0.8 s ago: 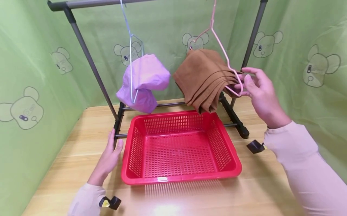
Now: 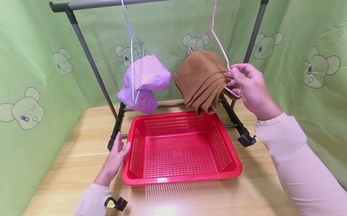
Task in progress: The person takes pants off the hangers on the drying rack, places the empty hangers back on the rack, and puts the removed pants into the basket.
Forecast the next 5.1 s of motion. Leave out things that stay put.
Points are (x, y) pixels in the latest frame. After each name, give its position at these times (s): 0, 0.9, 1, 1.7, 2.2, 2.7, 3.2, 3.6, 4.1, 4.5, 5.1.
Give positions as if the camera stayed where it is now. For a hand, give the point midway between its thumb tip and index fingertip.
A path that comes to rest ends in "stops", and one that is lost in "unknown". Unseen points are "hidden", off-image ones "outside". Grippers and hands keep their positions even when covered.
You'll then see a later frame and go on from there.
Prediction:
pink wire hanger: (219, 43) (219, 43) (218, 43) (219, 42) (219, 42) (219, 41) (220, 38) (223, 36) (225, 35) (227, 33) (229, 31)
brown folded pants: (204, 80) (202, 80) (202, 80) (202, 79) (201, 80) (201, 80) (201, 77) (202, 77) (203, 77) (203, 74) (204, 72)
left hand: (134, 135) (138, 141) (138, 141) (138, 141) (138, 141) (138, 141) (138, 141) (141, 141) stops
right hand: (238, 69) (231, 70) (229, 71) (230, 69) (231, 69) (231, 69) (233, 66) (236, 64) (238, 65) (240, 64) (241, 63)

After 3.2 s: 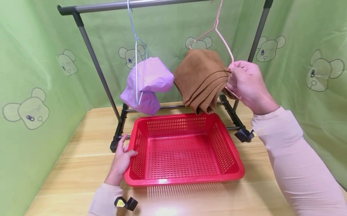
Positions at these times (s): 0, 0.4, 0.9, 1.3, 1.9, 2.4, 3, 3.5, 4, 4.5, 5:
pink wire hanger: (223, 41) (226, 39) (228, 38) (230, 36) (232, 34) (234, 33) (237, 35) (237, 40) (235, 44) (231, 48) (230, 51)
brown folded pants: (203, 79) (205, 79) (206, 79) (206, 76) (207, 74) (208, 73) (210, 74) (210, 80) (210, 85) (208, 88) (207, 91)
left hand: (141, 142) (143, 142) (144, 142) (144, 142) (144, 142) (144, 142) (144, 142) (142, 139) (139, 132) (153, 146) (163, 160)
right hand: (235, 68) (238, 67) (241, 68) (242, 67) (244, 66) (247, 67) (250, 71) (251, 77) (251, 81) (249, 84) (249, 86)

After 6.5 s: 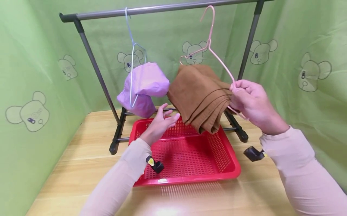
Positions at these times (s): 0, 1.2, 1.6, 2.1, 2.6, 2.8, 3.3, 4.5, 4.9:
pink wire hanger: (218, 58) (218, 59) (218, 59) (218, 58) (223, 58) (224, 58) (225, 59) (230, 58) (232, 58)
brown folded pants: (199, 97) (199, 98) (199, 98) (199, 98) (202, 98) (202, 97) (203, 98) (207, 98) (210, 98)
left hand: (182, 109) (187, 105) (194, 105) (199, 105) (198, 101) (198, 100) (200, 100) (203, 102) (206, 103)
right hand: (237, 92) (237, 93) (238, 93) (239, 94) (243, 93) (243, 93) (245, 93) (250, 93) (252, 93)

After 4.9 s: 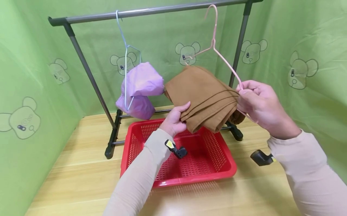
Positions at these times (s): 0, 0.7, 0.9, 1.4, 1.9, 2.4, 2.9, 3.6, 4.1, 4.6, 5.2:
pink wire hanger: (223, 59) (226, 63) (226, 65) (226, 66) (222, 67) (226, 60) (227, 60) (225, 61) (224, 63) (223, 66) (218, 71)
left hand: (200, 103) (203, 94) (203, 92) (207, 93) (207, 96) (201, 96) (200, 98) (203, 96) (203, 98) (200, 95) (199, 93)
right hand: (244, 92) (245, 95) (245, 95) (245, 96) (243, 94) (243, 89) (246, 89) (244, 92) (243, 93) (241, 93) (236, 101)

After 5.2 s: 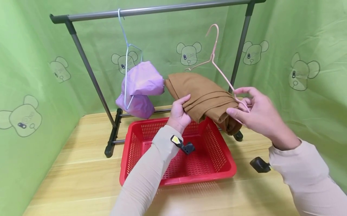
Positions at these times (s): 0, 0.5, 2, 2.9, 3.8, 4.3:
pink wire hanger: (220, 71) (219, 71) (225, 67) (226, 67) (226, 66) (228, 65)
brown folded pants: (204, 99) (205, 98) (205, 92) (205, 90) (202, 87) (202, 86)
left hand: (200, 94) (200, 92) (201, 89) (199, 86) (197, 85) (196, 83)
right hand: (238, 101) (245, 104) stops

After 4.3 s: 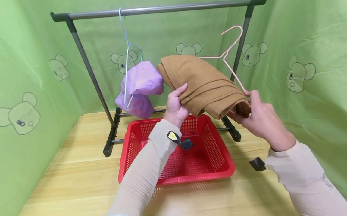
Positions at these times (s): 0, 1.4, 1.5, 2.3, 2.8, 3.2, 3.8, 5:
pink wire hanger: (228, 65) (229, 73) (229, 73) (228, 69) (229, 67) stops
brown folded pants: (202, 86) (196, 84) (196, 85) (198, 91) (200, 97) (203, 100) (208, 106) (205, 112)
left hand: (196, 83) (188, 80) (188, 80) (189, 85) (190, 87) (192, 89) (197, 94) (194, 100)
right hand: (246, 105) (256, 100) (256, 100) (254, 96) (255, 94) (256, 94) stops

